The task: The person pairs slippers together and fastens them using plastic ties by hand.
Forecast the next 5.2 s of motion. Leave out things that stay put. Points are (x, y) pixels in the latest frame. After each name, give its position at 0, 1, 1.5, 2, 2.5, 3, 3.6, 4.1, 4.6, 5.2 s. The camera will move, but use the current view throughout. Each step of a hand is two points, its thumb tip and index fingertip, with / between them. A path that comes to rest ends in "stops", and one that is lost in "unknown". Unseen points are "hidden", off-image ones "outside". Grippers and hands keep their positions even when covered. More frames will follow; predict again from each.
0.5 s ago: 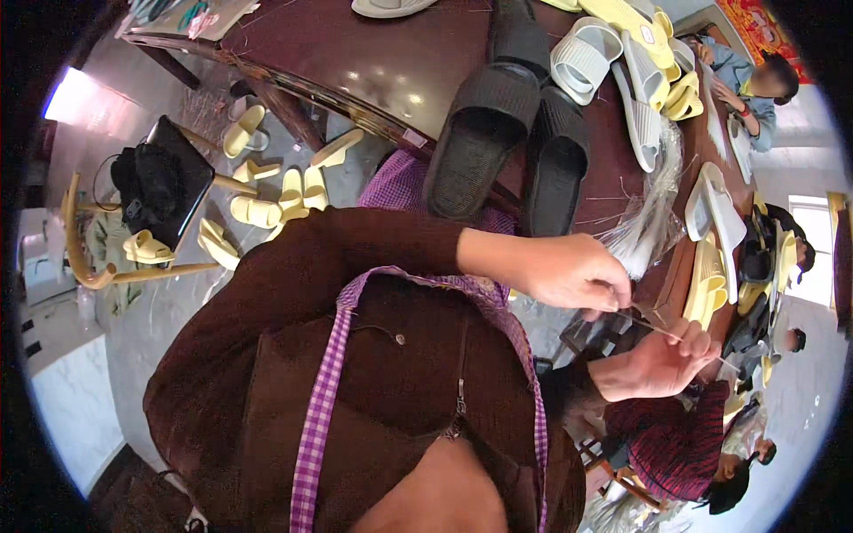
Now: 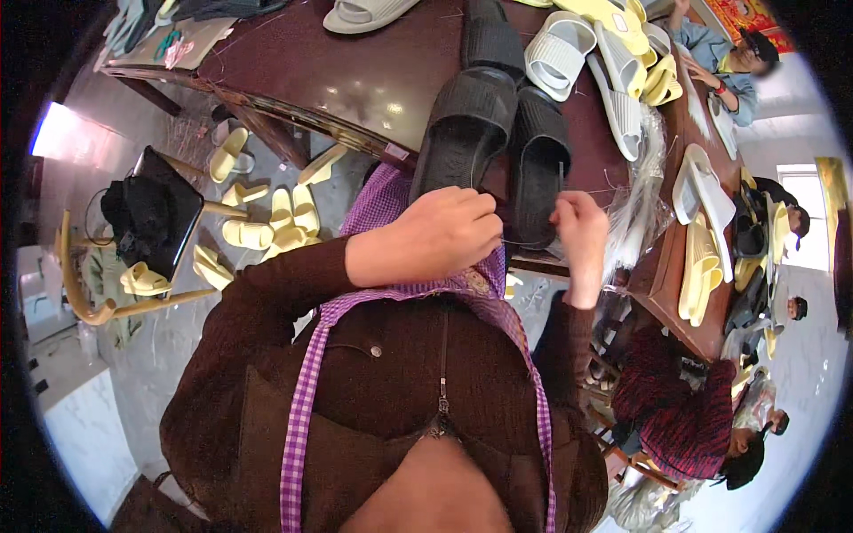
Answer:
black slipper: (461, 140) (461, 140) (461, 140) (461, 140) (460, 140) (461, 143) (462, 134) (461, 157) stops
black slipper: (538, 167) (538, 167) (538, 167) (529, 182) (525, 179) (517, 165) stops
thin clear plastic tie: (544, 227) (560, 114) (545, 97) (543, 111) (545, 111) (504, 69) (524, 78) (533, 70) (529, 76) (529, 78)
left hand: (494, 245)/(480, 237) (515, 189)/(510, 188) (520, 199)/(514, 195) (486, 216)/(475, 211) (473, 176)/(472, 169) (482, 155)/(486, 148) (491, 141)/(499, 128) (525, 75)/(523, 77) stops
right hand: (563, 200)/(561, 195) (575, 117)/(579, 117) (550, 98)/(554, 102) (550, 109)/(551, 114) (551, 107)/(549, 108) (508, 79)/(505, 77) (526, 62)/(526, 58) (545, 64)/(543, 58) (533, 92)/(534, 88) (532, 91)/(532, 89)

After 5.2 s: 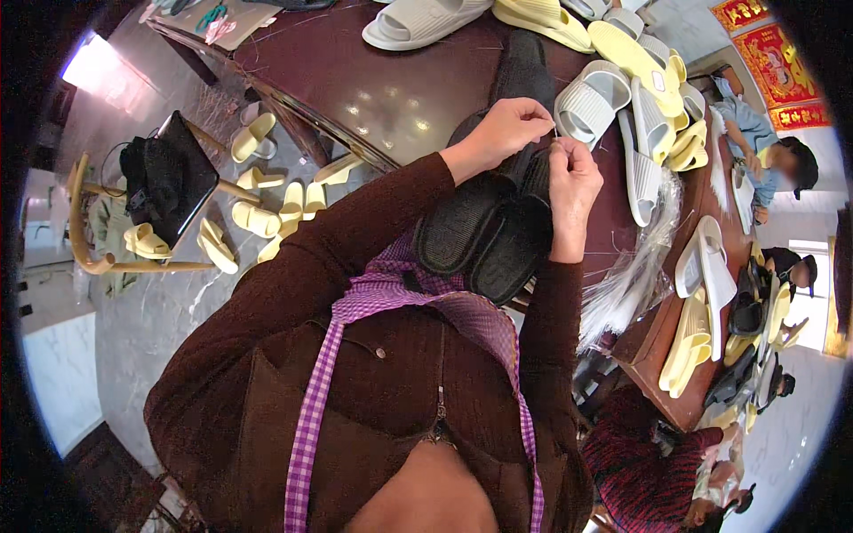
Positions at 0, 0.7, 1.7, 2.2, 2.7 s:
black slipper: (472, 200) (472, 200) (593, 225) (668, 288) (707, 321)
black slipper: (520, 227) (520, 227) (684, 248) (723, 302) (732, 329)
left hand: (552, 126)/(553, 129) (550, 128)/(554, 130) (401, 140)/(409, 132) (411, 147)/(416, 138) (493, 126)/(501, 64)
right hand: (557, 145)/(557, 142) (559, 139)/(559, 136) (629, 253)/(642, 259) (691, 297)/(694, 300) (740, 322)/(740, 323)

